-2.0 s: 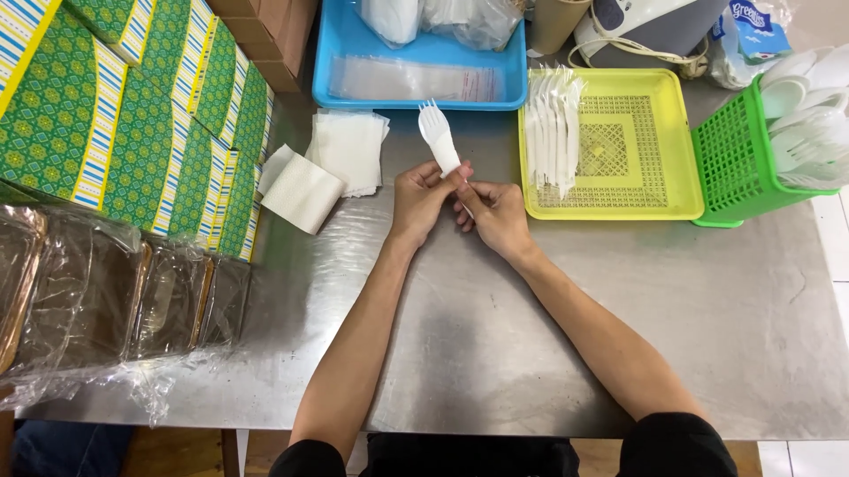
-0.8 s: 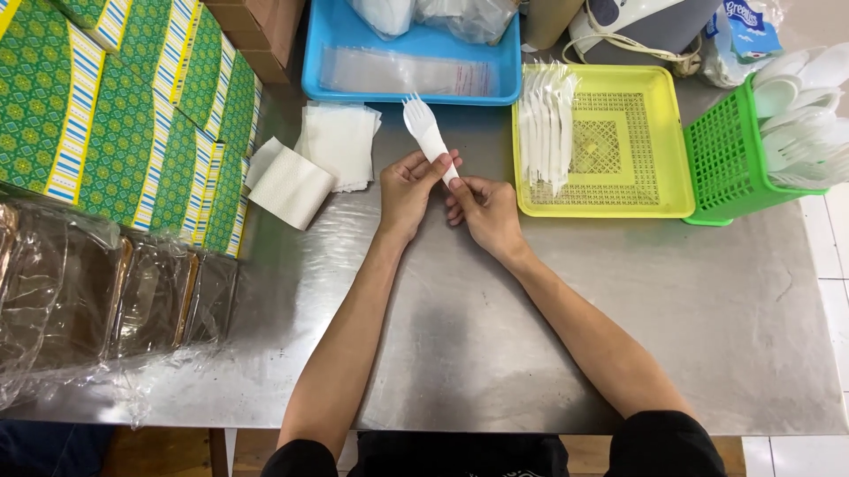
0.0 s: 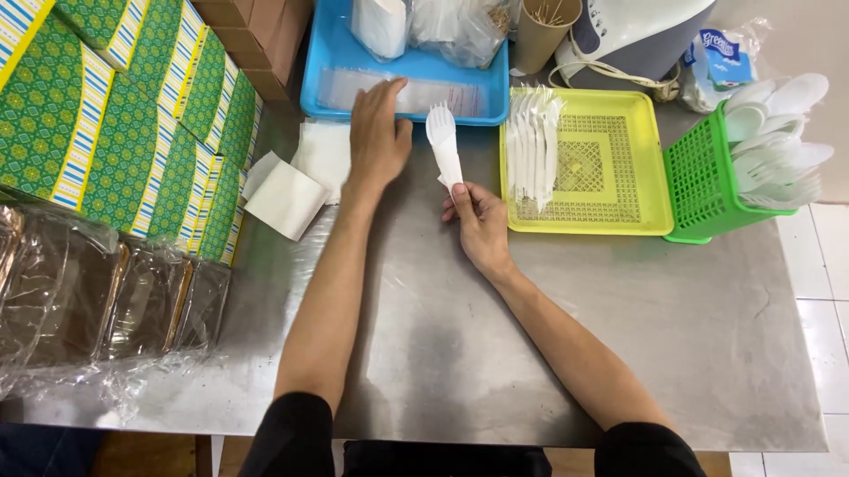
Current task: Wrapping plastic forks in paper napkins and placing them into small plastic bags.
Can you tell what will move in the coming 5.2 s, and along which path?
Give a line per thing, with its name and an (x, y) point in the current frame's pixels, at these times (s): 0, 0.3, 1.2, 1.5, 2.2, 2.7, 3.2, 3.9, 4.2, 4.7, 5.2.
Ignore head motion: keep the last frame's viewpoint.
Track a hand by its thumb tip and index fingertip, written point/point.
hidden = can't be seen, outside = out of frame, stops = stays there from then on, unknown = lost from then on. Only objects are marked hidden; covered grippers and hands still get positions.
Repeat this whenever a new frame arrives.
napkin-wrapped plastic cutlery: (447, 154) (447, 153) (484, 103) (484, 116) (450, 158) (469, 152) (488, 172) (482, 197) (482, 204) (469, 218) (472, 220)
small clear plastic bag: hidden (400, 93) (434, 154) (438, 177) (450, 196) (429, 220) (419, 201) (423, 224) (427, 236) (438, 240) (442, 245)
left hand: (402, 120)/(407, 94) (406, 124)/(411, 113) (416, 177)/(424, 176) (433, 183)/(436, 189) (452, 203)/(429, 155) (435, 196)/(439, 195) (425, 194)/(425, 187) (438, 206)/(442, 194) (449, 219)/(457, 202) (459, 233)/(467, 205) (463, 236)/(471, 216)
right hand: (460, 186)/(445, 192) (460, 183)/(446, 191) (490, 147)/(473, 153) (499, 148)/(486, 157) (477, 181)/(469, 185) (502, 170)/(494, 172) (528, 182)/(526, 188) (524, 195)/(538, 209) (516, 196)/(530, 207) (500, 209)/(508, 212) (494, 215)/(491, 209)

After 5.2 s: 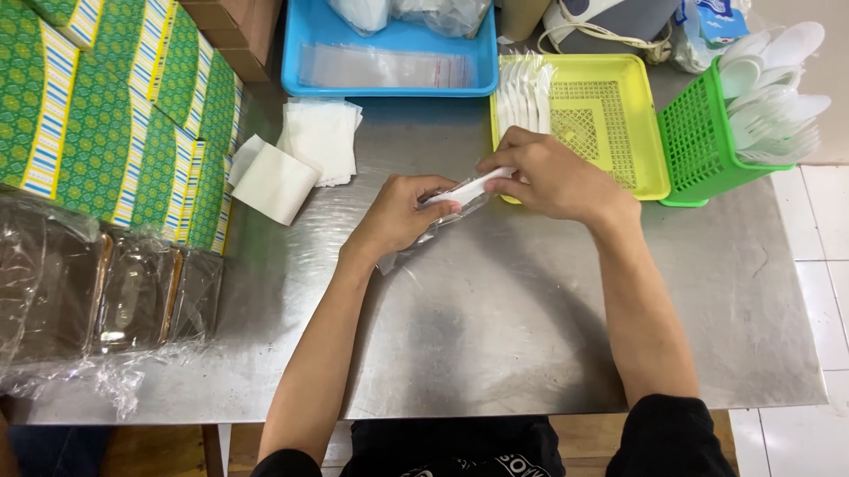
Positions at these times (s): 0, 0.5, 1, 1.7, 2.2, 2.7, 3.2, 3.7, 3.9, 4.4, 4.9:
napkin-wrapped plastic cutlery: (467, 191) (464, 187) (452, 187) (433, 206) (443, 202) (460, 184) (466, 177) (466, 166) (472, 165) (468, 163) (476, 155)
small clear plastic bag: (438, 219) (442, 213) (437, 209) (433, 206) (443, 199) (460, 180) (466, 169) (466, 155) (472, 156) (469, 153) (475, 150)
left hand: (459, 207)/(466, 186) (464, 206)/(465, 178) (461, 194)/(456, 167) (457, 184)/(449, 156) (461, 189)/(451, 158) (461, 211)/(456, 183) (465, 225)/(461, 187) (465, 213)/(460, 188) (468, 210)/(464, 191) (457, 209)/(453, 196) (460, 195)/(457, 188)
right hand: (490, 183)/(487, 178) (490, 170)/(480, 164) (478, 170)/(474, 149) (469, 163)/(462, 156) (476, 159)/(469, 143) (499, 149)/(494, 135) (507, 134)/(504, 119) (488, 112)/(493, 125) (496, 109)/(503, 128) (499, 109)/(504, 124) (516, 98)/(518, 107)

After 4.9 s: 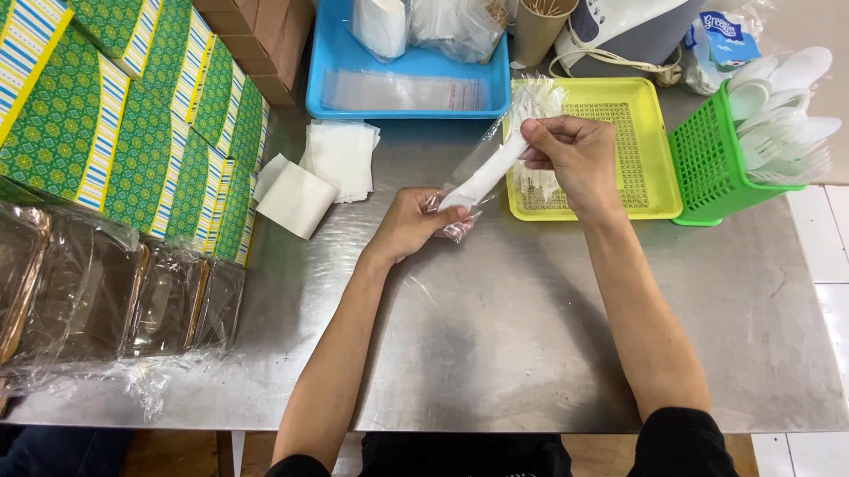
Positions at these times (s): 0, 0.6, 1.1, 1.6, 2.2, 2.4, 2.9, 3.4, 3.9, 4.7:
napkin-wrapped plastic cutlery: (487, 174) (481, 167) (470, 149) (468, 162) (568, 126) (560, 122) (555, 139) stops
small clear plastic bag: (486, 168) (481, 164) (473, 143) (471, 161) (568, 126) (560, 122) (555, 139) stops
left hand: (471, 211)/(468, 205) (462, 194)/(456, 188) (442, 184)/(442, 180) (435, 173)/(446, 182) (488, 214)/(481, 198) (503, 240)/(505, 201) (516, 256)/(524, 201) (514, 258)/(521, 199) stops
right hand: (525, 120)/(527, 128) (538, 117)/(541, 124) (552, 103)/(580, 63) (503, 140)/(493, 152) (582, 144)/(576, 129) (549, 137)/(561, 120) (518, 139)/(549, 106) (530, 115)/(541, 104) (506, 126)/(539, 89) (511, 124)/(528, 90)

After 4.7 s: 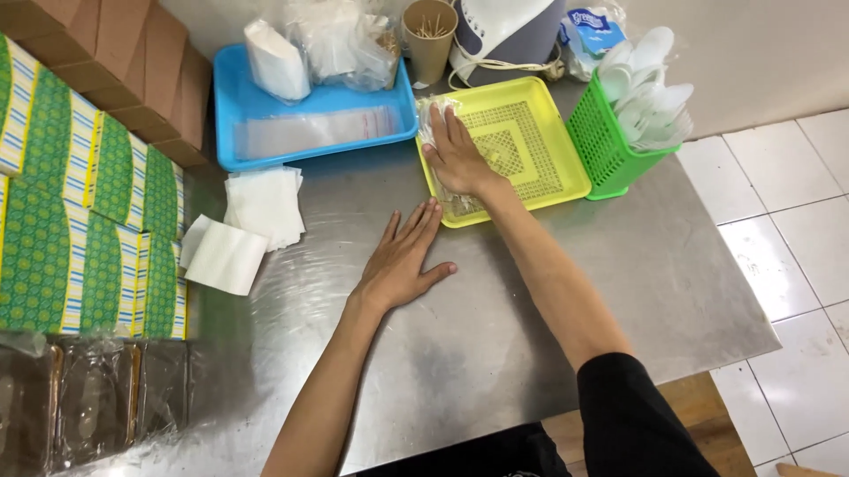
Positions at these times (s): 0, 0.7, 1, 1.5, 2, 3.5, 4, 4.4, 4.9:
white plastic spoon: hidden hidden hidden hidden (508, 115) (399, 202) (392, 200) (389, 193) (401, 197)
white plastic fork: hidden hidden hidden hidden hidden hidden (700, 77) (563, 110) (403, 196)
left hand: (459, 269)/(442, 209) (466, 303)/(409, 199) (463, 289)/(418, 200) (463, 280)/(422, 199) (407, 229)/(388, 195) (395, 224)/(407, 222) (390, 224)/(403, 217) (393, 218)/(399, 205) (400, 222)/(410, 210)
right hand: (425, 144)/(433, 109) (596, 73)/(601, 56) (618, 86)/(630, 77) (650, 60)/(646, 58) (530, 97)/(524, 95) (674, 104)/(669, 100) (761, 35)/(758, 40) (613, 48)/(617, 48) (399, 157)/(398, 150)

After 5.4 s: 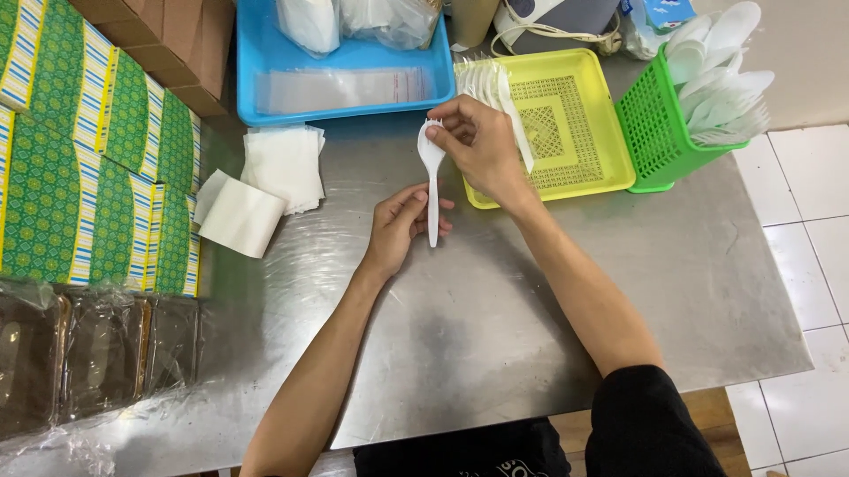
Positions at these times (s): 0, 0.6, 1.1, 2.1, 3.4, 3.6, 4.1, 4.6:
white plastic spoon: (432, 170) (400, 153) (405, 157) (412, 157) stops
white plastic fork: (432, 174) (400, 155) (405, 159) (412, 159) stops
white paper napkin: (284, 166) (284, 166) (284, 166) (284, 166) (271, 144) (275, 141) (373, 155) (387, 174)
left hand: (425, 195)/(440, 183) (405, 182)/(414, 173) (403, 182)/(412, 181) (308, 173)/(301, 169) (283, 161)/(282, 156) (277, 155)/(276, 150) (342, 161)/(345, 160) (368, 165)/(371, 159)
right hand: (426, 129)/(426, 114) (398, 158)/(400, 153) (406, 163)/(396, 166) (412, 159)/(403, 163) (412, 160)/(403, 165) stops

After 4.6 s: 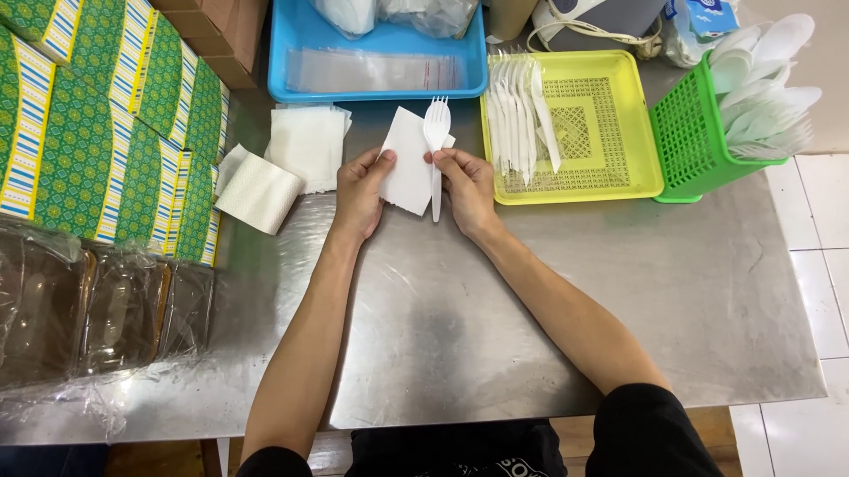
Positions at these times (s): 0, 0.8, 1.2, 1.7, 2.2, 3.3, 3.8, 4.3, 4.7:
white plastic spoon: (436, 150) (435, 150) (409, 156) (384, 154) (379, 149) (373, 138) stops
white plastic fork: (436, 152) (435, 153) (409, 157) (387, 156) (383, 152) (376, 139) stops
white paper napkin: (410, 162) (397, 161) (406, 172) (396, 161) (392, 156) stops
left hand: (392, 151)/(395, 146) (388, 148)/(391, 141) (400, 155)/(400, 147) (384, 146)/(380, 144) (375, 139)/(372, 136) (394, 149)/(380, 140) (392, 149)/(371, 133) stops
right hand: (435, 155)/(426, 157) (435, 155)/(425, 158) (416, 166)/(410, 160) (408, 177)/(410, 165) (418, 181)/(410, 167) stops

